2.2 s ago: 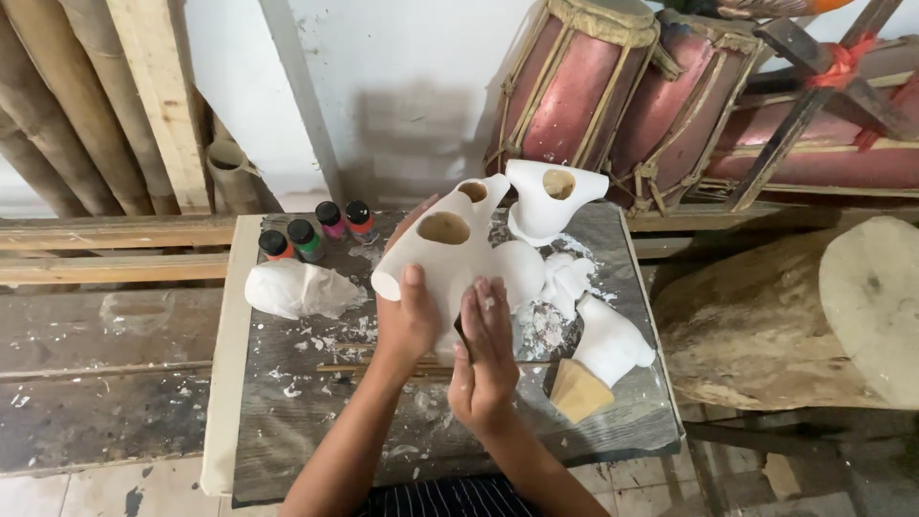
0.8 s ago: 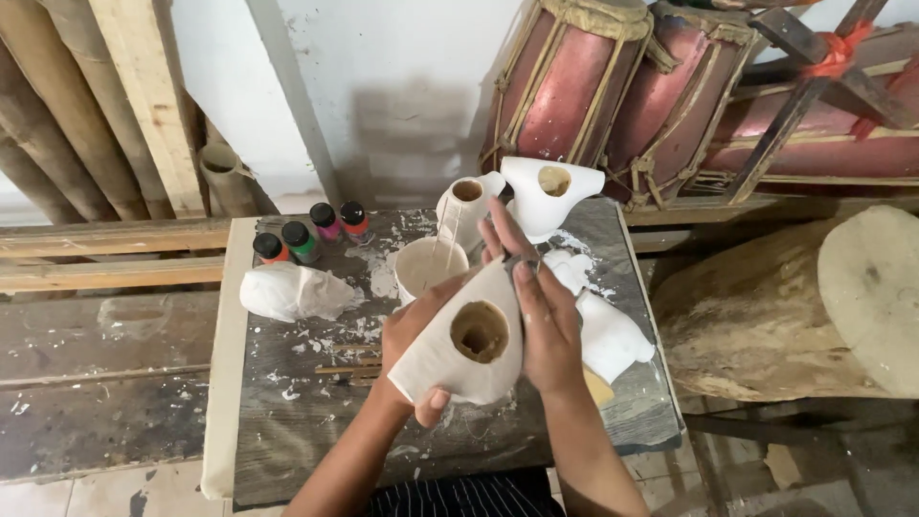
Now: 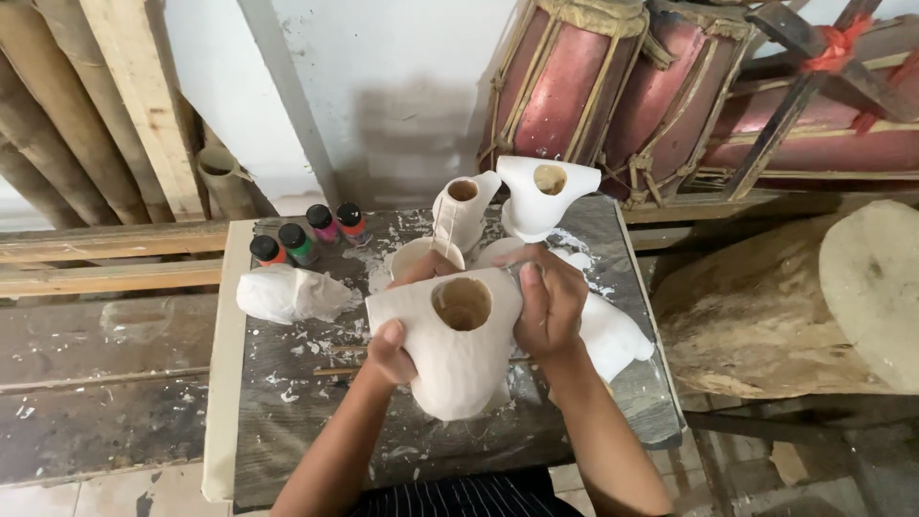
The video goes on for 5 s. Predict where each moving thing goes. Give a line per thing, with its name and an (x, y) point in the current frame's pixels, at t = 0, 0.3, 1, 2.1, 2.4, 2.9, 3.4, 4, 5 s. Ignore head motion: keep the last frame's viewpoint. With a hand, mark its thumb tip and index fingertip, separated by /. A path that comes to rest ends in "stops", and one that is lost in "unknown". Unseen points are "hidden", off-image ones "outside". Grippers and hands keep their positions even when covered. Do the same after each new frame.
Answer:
white puppet torso with wooden base: (452, 339) (461, 350) (437, 345) (452, 372) (458, 363) (458, 376) (450, 373) (453, 358) (455, 361)
small gray-green sandpaper piece: hidden (507, 270) (548, 267) hidden hidden (556, 283) (516, 299) (454, 324) hidden
left hand: (401, 326)/(470, 283) (437, 377)/(480, 291) (389, 242)/(440, 277) (477, 404)/(478, 327) (490, 328)/(475, 314) (465, 380)/(454, 386) (495, 392)/(487, 350) (501, 379)/(489, 326) (497, 397)/(486, 347)
right hand: (534, 267)/(497, 271) (506, 264)/(511, 305) (580, 257)/(561, 258) (501, 309)/(488, 351) (512, 293)/(498, 337) (584, 262)/(550, 268) (447, 356)/(447, 346) (458, 342)/(457, 340) (442, 364)/(427, 332)

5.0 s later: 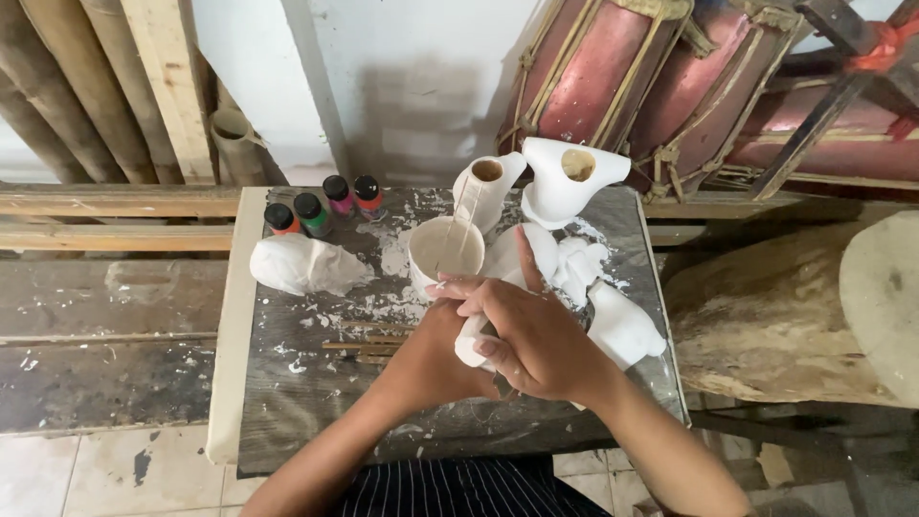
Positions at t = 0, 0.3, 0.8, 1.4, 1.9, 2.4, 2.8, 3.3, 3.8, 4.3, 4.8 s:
white puppet torso with wooden base: (474, 348) (477, 349) (480, 350) (491, 356) (454, 325) (423, 304) (435, 286) (347, 292) (353, 306) (361, 308) (365, 305)
small gray-green sandpaper piece: hidden hidden hidden (491, 328) (557, 340) (532, 357) stops
thin white-coated paintbrush: (470, 227) (470, 227) (470, 227) (470, 227) (470, 227) (471, 230) (472, 232) (473, 234) (467, 228) (449, 205) (439, 268)
left hand: (515, 386)/(505, 335) (511, 392)/(510, 328) (508, 390)/(503, 331) (520, 382)/(511, 302) (494, 301)/(457, 278) (360, 269)/(410, 252) (416, 320)/(422, 267) (394, 336)/(340, 285) (396, 356)/(345, 294) stops
right hand: (471, 349)/(453, 316) (463, 318)/(483, 335) (465, 293)/(447, 304) (475, 218)/(453, 249) (580, 258)/(560, 290) (448, 378)/(462, 303) (445, 365)/(462, 302) (490, 238)/(506, 208) (478, 232)/(477, 224) (473, 235)/(471, 212) (448, 301)/(434, 285)

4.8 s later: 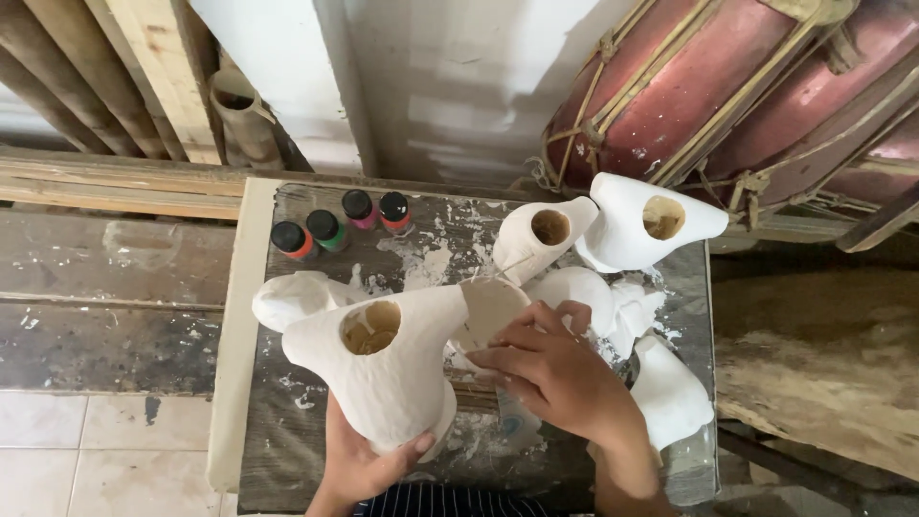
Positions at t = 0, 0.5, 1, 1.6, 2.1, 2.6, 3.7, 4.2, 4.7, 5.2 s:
white puppet torso with wooden base: (388, 366) (397, 373) (430, 374) (452, 400) (459, 399) (457, 396) (466, 398) (462, 398) (446, 385) (431, 379)
thin white-coated paintbrush: (481, 349) (523, 351) (569, 353) (605, 423) (607, 468) (598, 498) (614, 402) (610, 392) (634, 352) (642, 374)
left hand: (424, 441)/(361, 356) (431, 440)/(377, 355) (469, 475)/(414, 352) (493, 495)/(445, 369) (495, 492)/(452, 380) (493, 489)/(449, 371) (500, 492)/(454, 367) (498, 492)/(455, 365) (478, 477)/(439, 363) (477, 468)/(422, 369)
right hand: (486, 381)/(470, 356) (486, 348)/(471, 339) (637, 355)/(614, 349) (719, 435)/(691, 406) (701, 471)/(673, 440) (677, 490)/(650, 471) (726, 403)/(693, 383) (717, 393)/(683, 379) (727, 352)/(697, 345) (511, 319)/(508, 311)

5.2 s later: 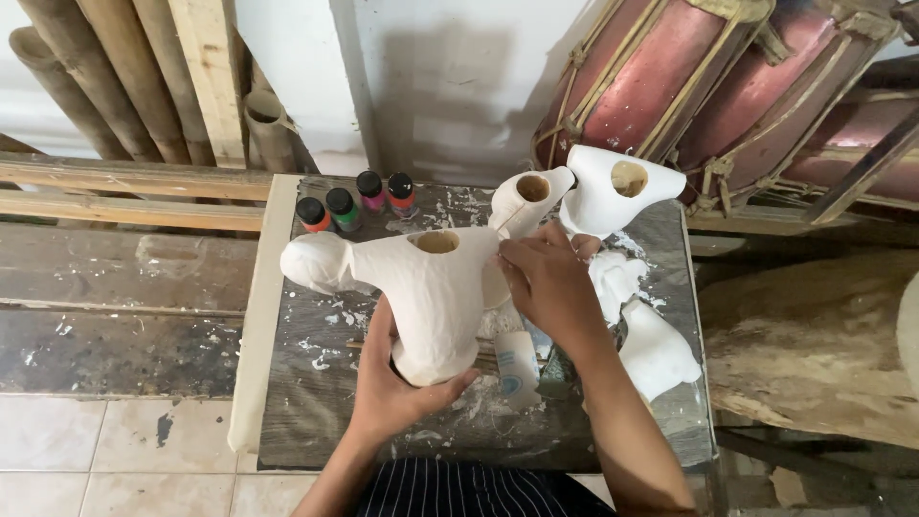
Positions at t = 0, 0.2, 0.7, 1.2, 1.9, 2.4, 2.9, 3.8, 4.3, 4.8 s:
white puppet torso with wooden base: (431, 299) (432, 300) (446, 302) (463, 302) stops
thin white-coated paintbrush: (610, 278) (613, 284) (620, 299) (555, 333) (543, 346) (513, 399) (495, 374) (564, 319) (530, 359) (485, 400)
left hand: (472, 373)/(423, 294) (474, 372)/(422, 298) (481, 375)/(410, 290) (497, 378)/(417, 285) (495, 376)/(414, 284) (490, 376)/(409, 277) (493, 373)/(409, 276) stops
right hand: (502, 264)/(500, 259) (501, 271)/(503, 272) (710, 308)/(688, 305) (626, 337)/(602, 323) (630, 353)/(603, 348) (576, 463)/(554, 440) (541, 454)/(529, 448) (659, 345)/(639, 329) (598, 365)/(582, 390) (535, 485)/(519, 473)

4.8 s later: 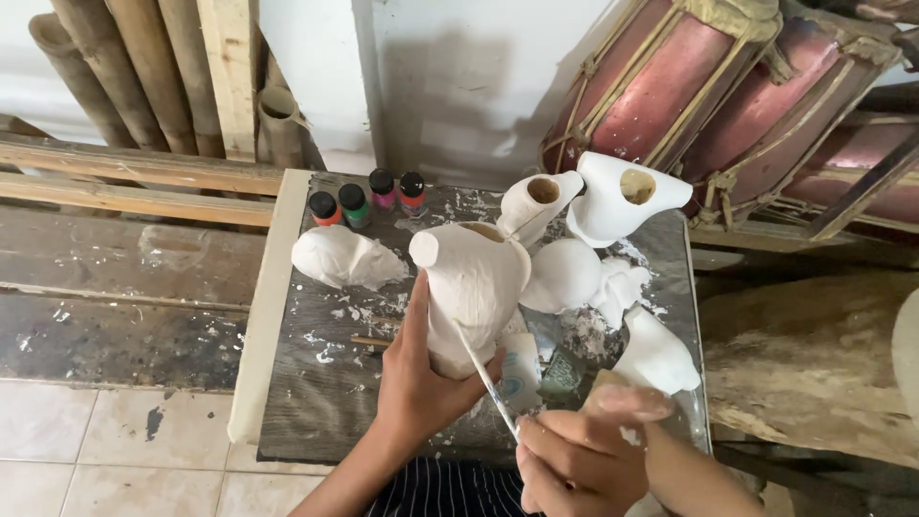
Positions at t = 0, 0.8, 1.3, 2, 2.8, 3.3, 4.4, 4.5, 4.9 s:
white puppet torso with wooden base: (470, 292) (466, 280) (470, 258) (473, 245) (462, 243) (474, 250) (467, 253) (463, 251) (461, 258)
thin white-coated paintbrush: (492, 391) (531, 339) (521, 365) (636, 250) (566, 267) (620, 234) (562, 345) (550, 347) (608, 219)
left hand: (498, 363)/(420, 272) (494, 350)/(416, 259) (503, 341)/(426, 237) (490, 325)/(426, 217) (489, 314)/(413, 204) (488, 325)/(439, 225) (480, 326)/(421, 218) (484, 322)/(426, 209) (478, 328)/(436, 218)
right hand: (542, 473)/(524, 463) (608, 353)/(590, 369) (567, 434)/(567, 411) (724, 250)/(685, 254) (612, 260)/(588, 261) (728, 217)/(682, 230) (618, 387)/(611, 398) (612, 385)/(605, 403) (724, 210)/(677, 217)

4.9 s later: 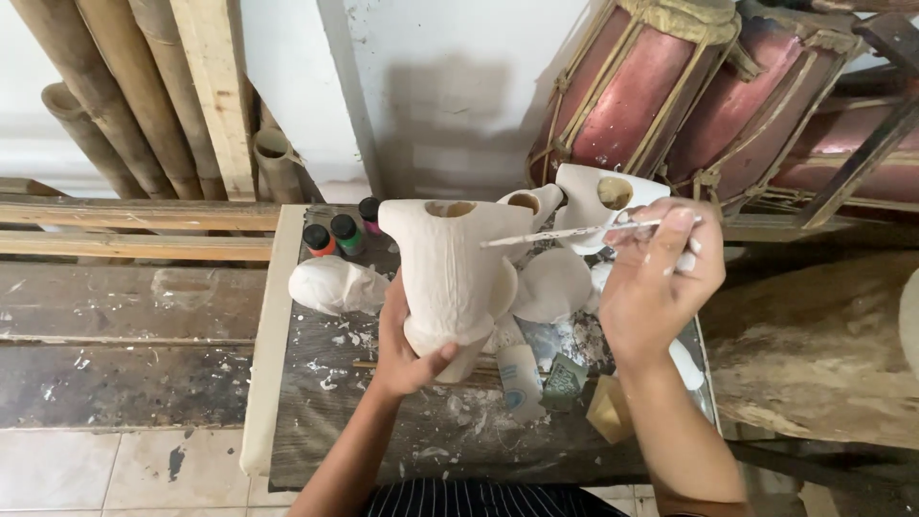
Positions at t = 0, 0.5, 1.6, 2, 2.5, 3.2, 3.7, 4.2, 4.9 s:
white puppet torso with wooden base: (449, 279) (431, 270) (428, 281) (426, 284) (427, 287) (426, 287) (428, 288) (425, 288) (422, 283)
thin white-coated paintbrush: (582, 231) (578, 273) (620, 271) (611, 275) (617, 272) (597, 281) (597, 294) (564, 319) (576, 310)
left hand: (470, 345)/(423, 243) (442, 330)/(406, 249) (409, 337)/(423, 280) (416, 335)/(411, 269) (416, 342)/(412, 273) (406, 339)/(405, 277) (410, 338)/(408, 277) (407, 341)/(404, 278) (407, 335)/(402, 267)
right hand: (688, 214)/(646, 224) (651, 274)/(619, 270) (723, 299)/(688, 288) (713, 311)/(666, 301) (716, 310)/(677, 295) (695, 319)/(660, 301) (686, 345)/(644, 323) (635, 354)/(609, 345) (659, 360)/(628, 347)

